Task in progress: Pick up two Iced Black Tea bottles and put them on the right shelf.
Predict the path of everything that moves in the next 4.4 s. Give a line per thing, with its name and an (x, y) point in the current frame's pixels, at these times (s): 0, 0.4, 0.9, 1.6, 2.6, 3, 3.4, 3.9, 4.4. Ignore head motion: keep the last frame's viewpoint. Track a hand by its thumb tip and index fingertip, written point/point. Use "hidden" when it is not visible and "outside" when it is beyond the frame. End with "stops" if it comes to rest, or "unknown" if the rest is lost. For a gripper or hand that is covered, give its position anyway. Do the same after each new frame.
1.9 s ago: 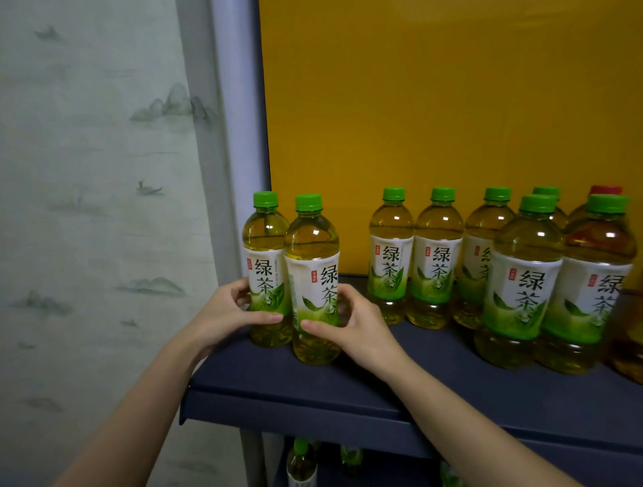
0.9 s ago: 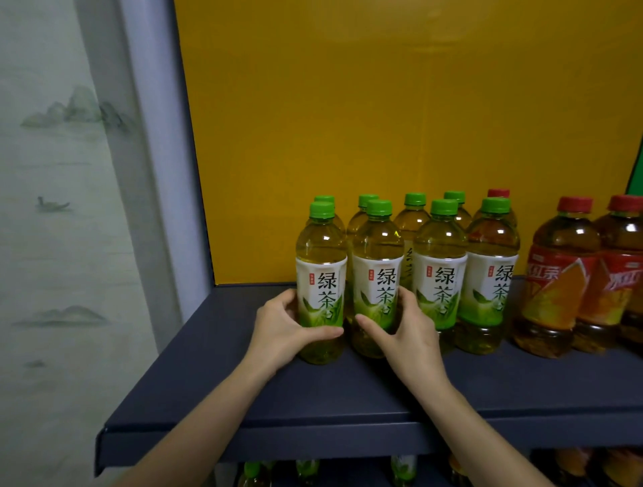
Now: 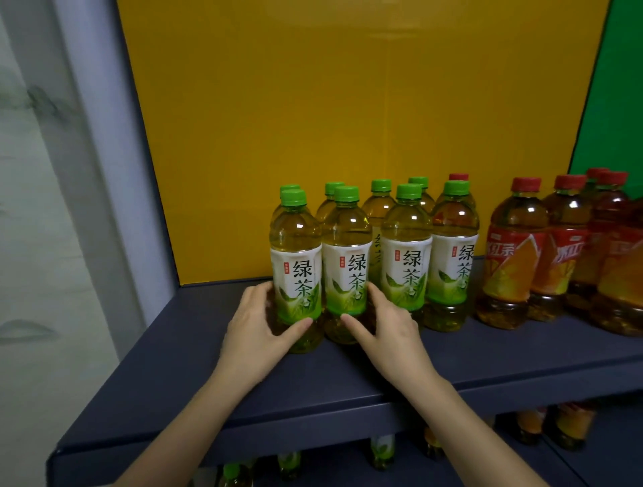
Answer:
iced black tea bottle: (457, 223) (457, 223) (457, 223) (457, 223) (454, 233) (468, 237) (472, 237) (476, 237) (512, 231)
iced black tea bottle: (513, 255) (513, 255) (513, 255) (517, 248) (507, 234) stops
left hand: (312, 321)/(286, 284) (375, 311)/(362, 319) (553, 300)/(507, 254) (529, 282)/(499, 251) (471, 256)/(436, 245) (484, 263)/(447, 246) (488, 264)/(452, 247) (489, 264)/(443, 241) (575, 268)/(562, 243)
right hand: (342, 310)/(358, 273) (457, 322)/(449, 311) (566, 293)/(550, 260) (529, 263)/(524, 233) (499, 266)/(523, 230) (501, 265)/(527, 229) (501, 265)/(527, 229) (509, 264)/(526, 231) outside

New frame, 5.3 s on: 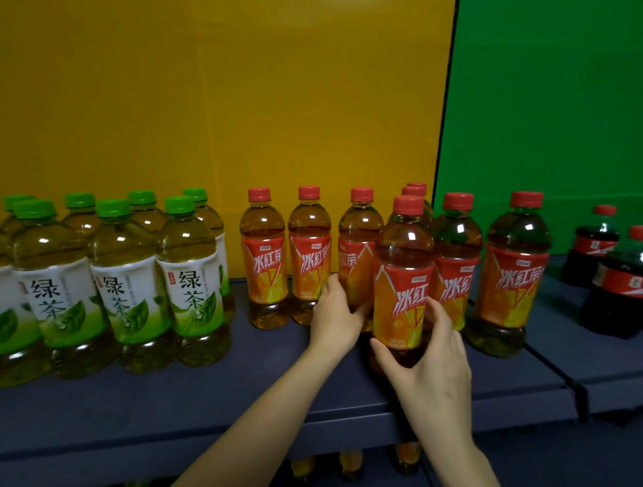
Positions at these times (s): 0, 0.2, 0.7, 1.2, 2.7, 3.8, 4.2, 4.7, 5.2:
iced black tea bottle: (360, 259) (366, 263) (361, 276) (276, 286) (262, 279) stops
iced black tea bottle: (404, 286) (408, 287) (414, 290) (348, 284) (316, 274) stops
iced black tea bottle: (414, 241) (414, 241) (414, 241) (414, 241) (414, 241) (414, 241) (409, 241) (387, 250) (375, 252)
iced black tea bottle: (411, 251) (411, 251) (411, 251) (411, 251) (411, 251) (422, 262) (430, 260) (422, 258) (414, 252)
left hand: (371, 297)/(342, 271) (377, 304)/(345, 282) (382, 315)/(351, 284) (306, 323)/(269, 308) (290, 331)/(280, 310) (384, 279)/(371, 265) (414, 279)/(395, 259) (395, 288)/(365, 269) (386, 291)/(353, 271)
right hand: (367, 344)/(423, 292) (373, 344)/(425, 296) (380, 349)/(428, 294) (320, 340)/(364, 285) (377, 309)/(389, 278) (395, 289)/(429, 261) (401, 291)/(433, 260) (395, 287)/(429, 255) (395, 284)/(429, 254)

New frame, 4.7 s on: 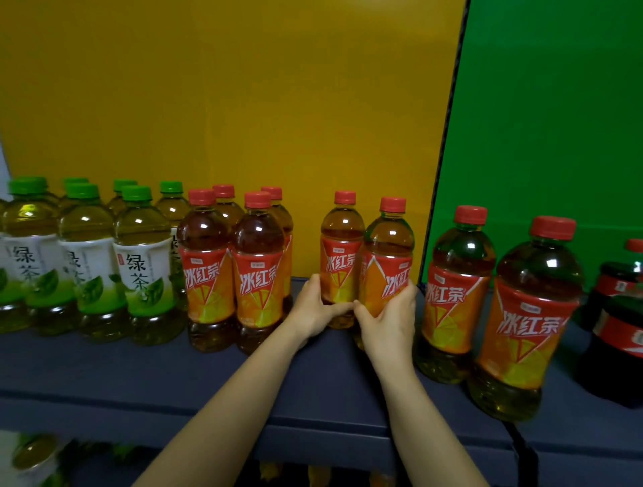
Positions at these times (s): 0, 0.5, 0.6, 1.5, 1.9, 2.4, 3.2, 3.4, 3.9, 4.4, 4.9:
iced black tea bottle: (343, 260) (333, 260) (332, 259) (323, 257) (319, 253) stops
iced black tea bottle: (387, 273) (383, 266) (383, 264) (369, 260) stops
iced black tea bottle: (456, 296) (456, 296) (456, 296) (456, 296) (456, 296) (451, 295) (337, 285) (327, 282) (326, 278) (324, 277) (333, 280)
iced black tea bottle: (527, 319) (527, 319) (527, 319) (527, 319) (527, 319) (522, 320) (407, 295) (385, 289) (377, 285) (372, 284) (367, 283)
left hand: (357, 302)/(335, 278) (347, 304)/(320, 279) (345, 301)/(318, 273) (333, 300)/(303, 270) (371, 329)/(357, 287) (464, 356)/(450, 305) (358, 339)/(314, 286) (346, 333)/(303, 284) (331, 334)/(297, 289) (329, 331)/(298, 287) (359, 354)/(358, 359)
right hand: (352, 300)/(398, 271) (357, 297)/(402, 271) (359, 302)/(401, 274) (346, 294)/(386, 274) (396, 332)/(404, 295) (476, 358)/(553, 312) (371, 335)/(404, 308) (348, 328)/(381, 300) (357, 337)/(381, 302) (357, 331)/(378, 297) (449, 356)/(442, 340)

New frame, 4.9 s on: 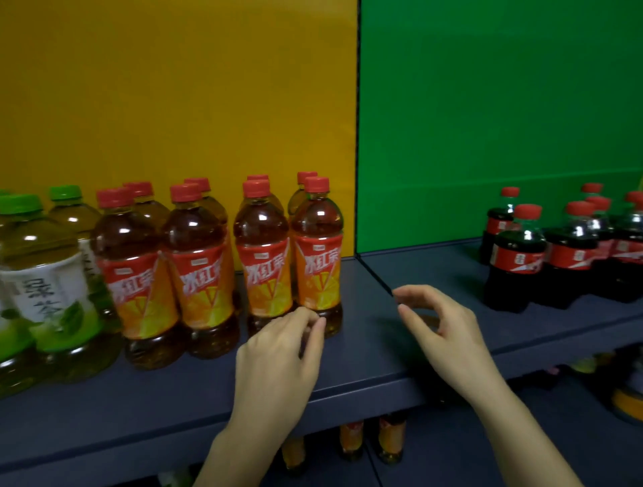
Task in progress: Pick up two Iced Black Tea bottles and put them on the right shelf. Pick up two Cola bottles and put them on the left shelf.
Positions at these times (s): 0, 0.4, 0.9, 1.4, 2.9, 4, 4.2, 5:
small cola bottle: (516, 259) (516, 259) (526, 258) (503, 261) (429, 240) stops
small cola bottle: (569, 256) (569, 256) (585, 253) (551, 254) (457, 237) stops
small cola bottle: (502, 226) (502, 226) (502, 226) (502, 226) (502, 226) (501, 228) (502, 229) (522, 255)
small cola bottle: (596, 246) (596, 246) (596, 246) (596, 246) (596, 246) (579, 246) (575, 246) (574, 253)
left hand: (324, 323)/(323, 328) (476, 295)/(467, 291) (549, 285)/(511, 249) (527, 287)/(495, 258) (442, 259)/(409, 234) (525, 244)/(488, 223) (523, 246)/(491, 227) (552, 275)/(516, 242)
right hand: (398, 306)/(390, 294) (570, 280)/(562, 267) (578, 284)/(598, 246) (538, 283)/(552, 240) (463, 258)/(464, 228) (569, 276)/(590, 239) (567, 272)/(587, 238) (563, 288)/(559, 252)

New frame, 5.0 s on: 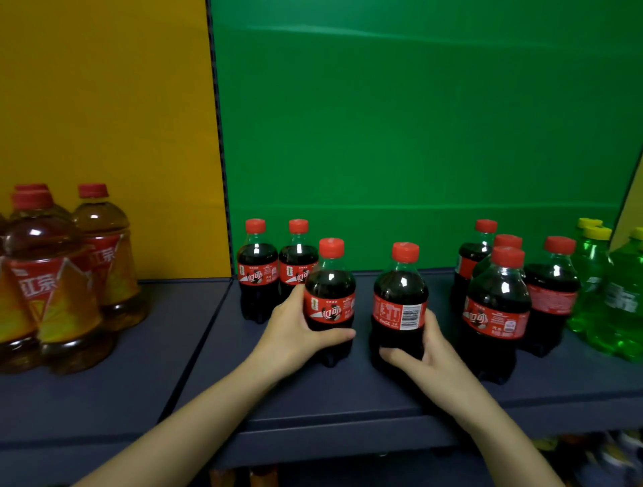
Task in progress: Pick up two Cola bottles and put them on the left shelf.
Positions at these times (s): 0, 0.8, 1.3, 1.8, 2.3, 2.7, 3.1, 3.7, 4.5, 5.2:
small cola bottle: (330, 303) (247, 300) (248, 298) (253, 292) stops
small cola bottle: (400, 308) (311, 295) (303, 294) (302, 289) stops
small cola bottle: (496, 315) (496, 315) (496, 315) (496, 315) (496, 315) (496, 315) (491, 316) (404, 294) (356, 270) (348, 268)
small cola bottle: (499, 286) (499, 286) (499, 286) (499, 286) (499, 286) (499, 286) (499, 286) (490, 293) (409, 269) (385, 265)
left hand: (355, 333)/(333, 285) (273, 331)/(248, 287) (255, 337)/(250, 294) (257, 329)/(248, 293) (248, 305)/(246, 290) (473, 350)/(450, 311) (512, 358)/(491, 304) (434, 325)/(392, 289) (372, 295)/(340, 279) (361, 292)/(330, 277)
right hand: (374, 351)/(390, 303) (277, 318)/(323, 278) (284, 339)/(305, 296) (278, 334)/(307, 297) (349, 334)/(351, 310) (547, 326)/(543, 311) (535, 322)/(528, 284) (476, 319)/(503, 275) (397, 294)/(416, 268) (375, 289)/(391, 262)

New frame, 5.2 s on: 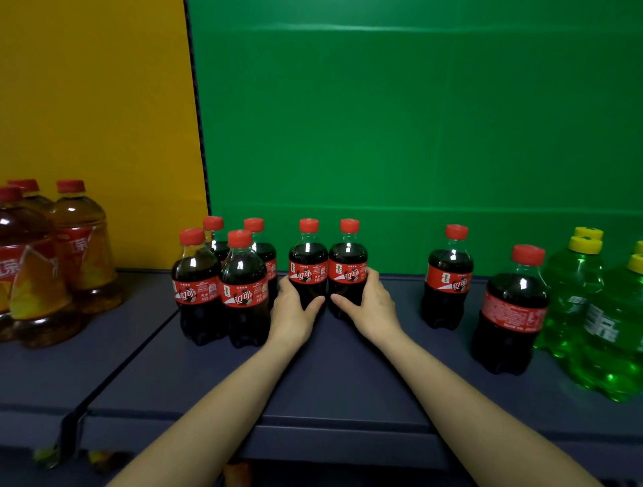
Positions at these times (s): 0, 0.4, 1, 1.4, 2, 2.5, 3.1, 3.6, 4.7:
small cola bottle: (448, 277) (448, 277) (448, 277) (446, 278) (413, 281) (366, 300) (308, 303) (306, 294) (300, 298)
small cola bottle: (513, 309) (513, 309) (513, 309) (511, 311) (484, 311) (432, 311) (373, 305) (354, 294) (348, 298)
left hand: (320, 295)/(294, 277) (316, 303)/(293, 283) (412, 320)/(402, 301) (472, 309)/(441, 274) (437, 316)/(411, 277) (391, 337)/(366, 286) (325, 342)/(297, 298) (323, 330)/(291, 288) (346, 330)/(341, 332)
right hand: (333, 293)/(359, 266) (342, 298)/(365, 266) (527, 336)/(544, 310) (518, 337)/(534, 297) (459, 346)/(471, 300) (414, 353)/(421, 308) (355, 343)/(365, 302) (343, 330)/(360, 290) (444, 339)/(438, 326)

